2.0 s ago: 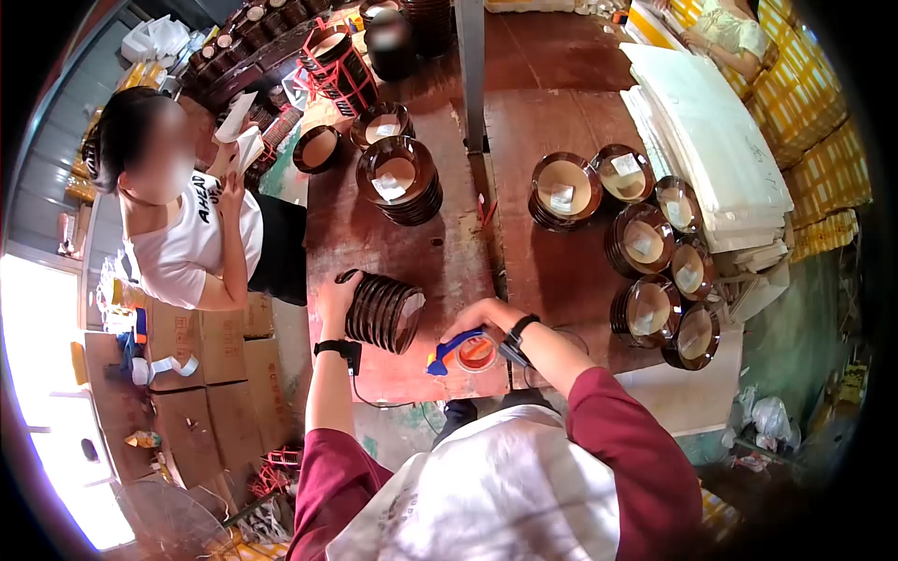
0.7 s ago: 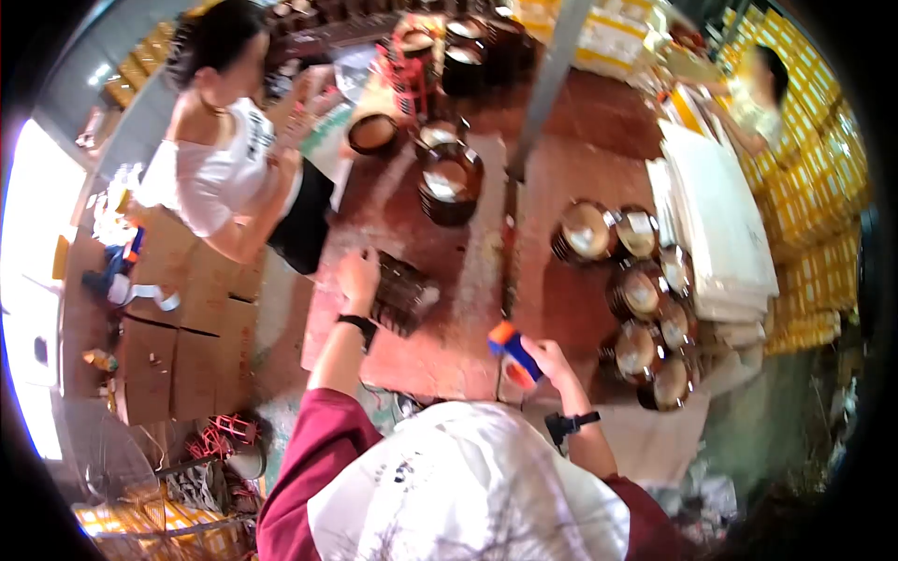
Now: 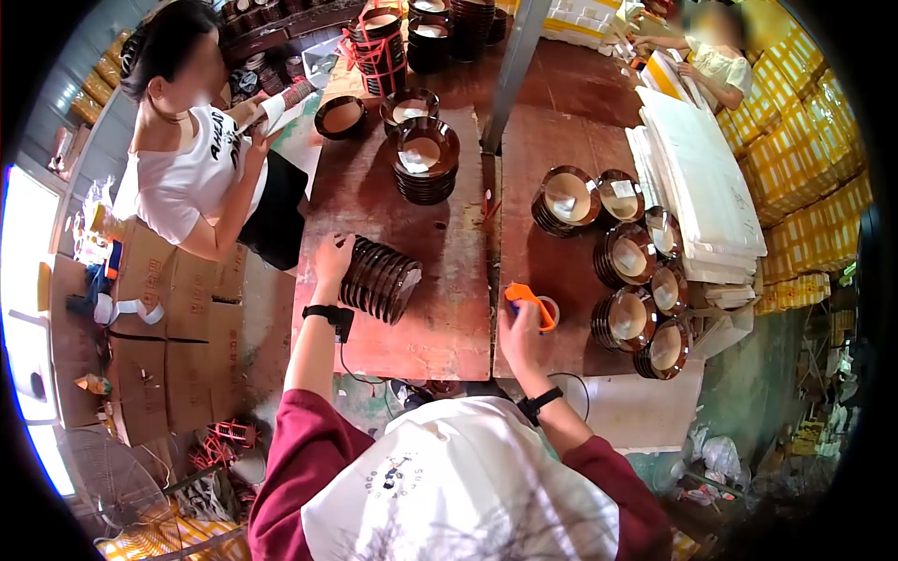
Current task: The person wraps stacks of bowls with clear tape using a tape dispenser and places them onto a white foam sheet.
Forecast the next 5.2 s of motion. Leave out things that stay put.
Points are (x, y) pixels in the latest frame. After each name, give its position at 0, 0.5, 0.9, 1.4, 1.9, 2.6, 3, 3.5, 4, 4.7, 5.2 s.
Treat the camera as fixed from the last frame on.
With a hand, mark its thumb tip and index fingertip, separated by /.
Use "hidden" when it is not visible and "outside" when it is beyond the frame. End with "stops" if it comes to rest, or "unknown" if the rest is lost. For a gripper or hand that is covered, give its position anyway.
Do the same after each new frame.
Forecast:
stack of brown glazed bowls: (379, 279) (369, 275) (361, 276) (398, 264) (412, 266) (383, 287) (373, 292) (379, 294) (377, 294) (407, 278) (419, 279)
left hand: (351, 234)/(344, 234) (338, 244)/(330, 241) (326, 258)/(326, 251) (365, 267)/(385, 257) (381, 277)/(391, 270) (353, 267)/(359, 254) (357, 289)/(361, 271) (360, 270)/(375, 256) (347, 281)/(364, 265) (363, 267)/(381, 255) (381, 304)/(376, 291)
right hand: (499, 312)/(515, 302) (415, 251)/(406, 255) (398, 243)/(393, 248) (391, 213)/(404, 217) (395, 215)/(407, 219) (350, 266)/(356, 262) (347, 260)/(355, 262) (347, 262)/(355, 263) (364, 247)/(362, 249) (426, 289)/(453, 268) (444, 257)/(442, 237)

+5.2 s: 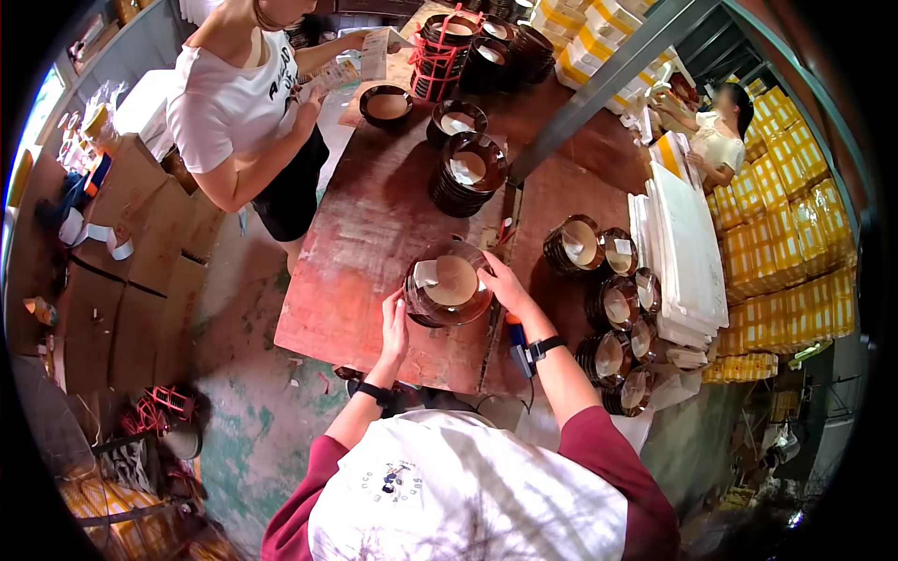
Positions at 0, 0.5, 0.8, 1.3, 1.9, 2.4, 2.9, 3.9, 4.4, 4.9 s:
orange and blue tape dispenser: (516, 334) (516, 334) (516, 334) (516, 334) (516, 334) hidden hidden (519, 335) (477, 370) (481, 370)
left hand: (403, 301)/(397, 287) (419, 251)/(434, 245) (411, 253)/(427, 245) (408, 256)/(422, 256) (402, 274)/(406, 259) (404, 276)/(401, 260) (406, 277)/(409, 262) (400, 362)/(401, 358) (443, 357)/(447, 354) (443, 371)/(439, 370)
right hand: (479, 269)/(477, 251) (493, 272)/(478, 269) (491, 272)/(476, 269) (494, 271)/(470, 272) (495, 252)/(474, 261) (502, 257)/(469, 261) (511, 276)/(486, 276) (516, 351)/(533, 336) (484, 394)/(496, 376) (491, 393)/(501, 376)

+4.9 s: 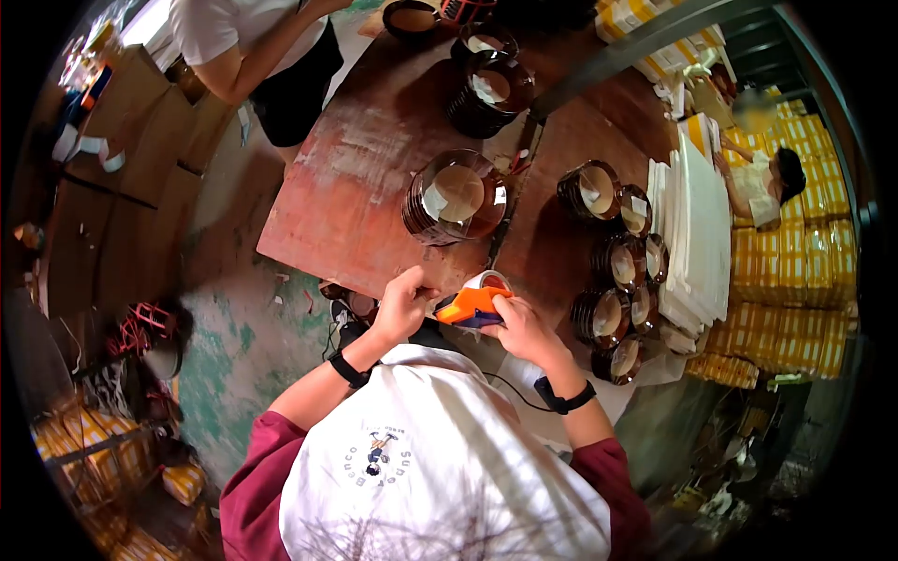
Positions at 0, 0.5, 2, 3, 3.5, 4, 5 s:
stack of brown glazed bowls: (455, 198) (455, 198) (455, 198) (456, 190) (463, 189) (464, 191) (472, 187)
orange and blue tape dispenser: (474, 302) (512, 275) (449, 283) (478, 244) (502, 211) (507, 138) (522, 139)
left hand: (434, 294)/(429, 292) (425, 267)/(427, 270) (441, 247)/(448, 246) (453, 199)/(409, 167) (461, 206)/(428, 158) (461, 203)/(433, 154) (453, 154)/(416, 133)
right hand: (483, 327)/(497, 309) (549, 294)/(559, 274) (492, 295)/(488, 290) (507, 260)/(507, 255) (530, 224)/(527, 219) (522, 145)/(519, 143) (526, 151)/(500, 139)

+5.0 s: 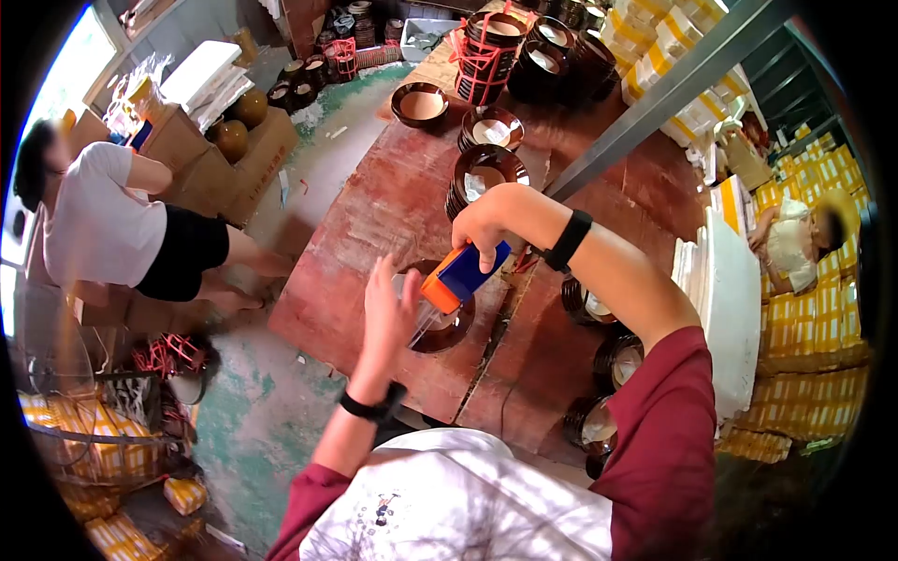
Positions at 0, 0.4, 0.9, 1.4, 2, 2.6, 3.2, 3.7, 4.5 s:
orange and blue tape dispenser: (463, 275) (457, 274) (494, 275) (490, 302) (501, 312) (485, 335) (545, 353) (461, 327) (471, 334)
left hand: (415, 276)/(384, 252) (461, 326)/(404, 270) (416, 329)/(423, 254) (457, 321)/(435, 259) (453, 318)/(437, 258) (450, 323)/(441, 262) (449, 326)/(440, 263) unknown
right hand: (491, 273)/(471, 255) (490, 266)/(463, 247) (530, 282)/(517, 263) (527, 316)/(523, 307) (541, 323)/(532, 311) (517, 340)/(523, 335) (583, 354)/(580, 349) (499, 326)/(498, 324) (498, 330)/(506, 335)

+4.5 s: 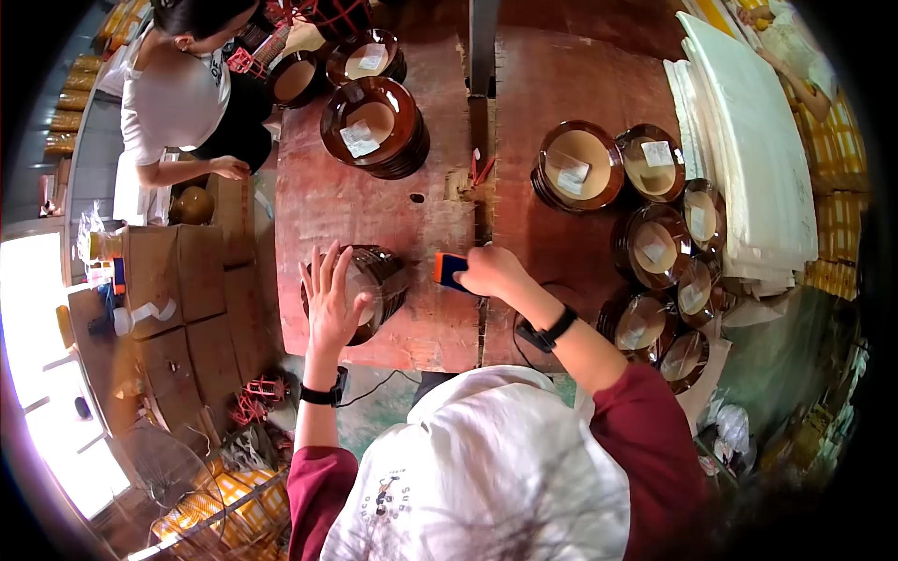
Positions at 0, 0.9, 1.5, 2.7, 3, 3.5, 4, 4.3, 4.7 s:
stack of brown glazed bowls: (359, 292) (346, 284) (354, 290) (393, 246) (657, 39) (673, 66) (665, 88) (682, 105) (692, 119)
orange and blue tape dispenser: (459, 272) (546, 341) (437, 240) stops
left hand: (374, 292)/(345, 248) (422, 299)/(420, 272) (308, 278)/(313, 261) (320, 237)/(337, 213) outside (637, 25)/(652, 33) (650, 54)/(656, 63) (664, 65)/(672, 78) (679, 76)/(685, 91)
right hand: (459, 275)/(476, 272) (563, 359)/(569, 358) (446, 266)/(448, 262) (481, 185)/(440, 164) (777, 71)/(723, 42) (735, 79)/(714, 68) (715, 93)/(699, 89) (732, 117)/(718, 114) (745, 140)/(730, 137)

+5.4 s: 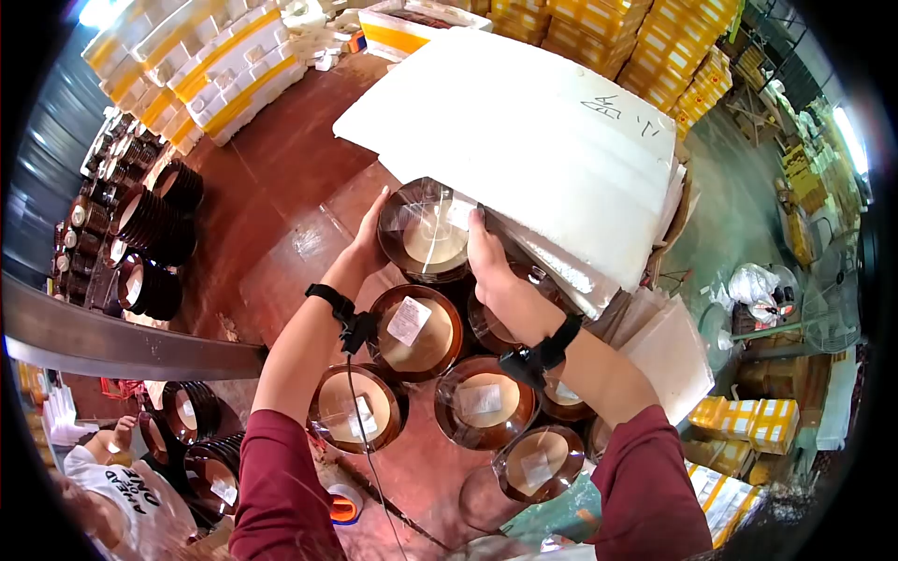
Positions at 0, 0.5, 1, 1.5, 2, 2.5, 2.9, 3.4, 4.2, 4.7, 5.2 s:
left hand: (388, 186)/(417, 201) (378, 204)/(394, 216) (250, 403)/(270, 396) outside outside outside outside outside outside stops
right hand: (474, 208)/(468, 228) (482, 221)/(473, 228) (504, 507)/(485, 501) (502, 553)/(487, 545) outside outside outside outside (493, 537)/(490, 531) (487, 542)/(487, 541) (482, 534)/(485, 537)

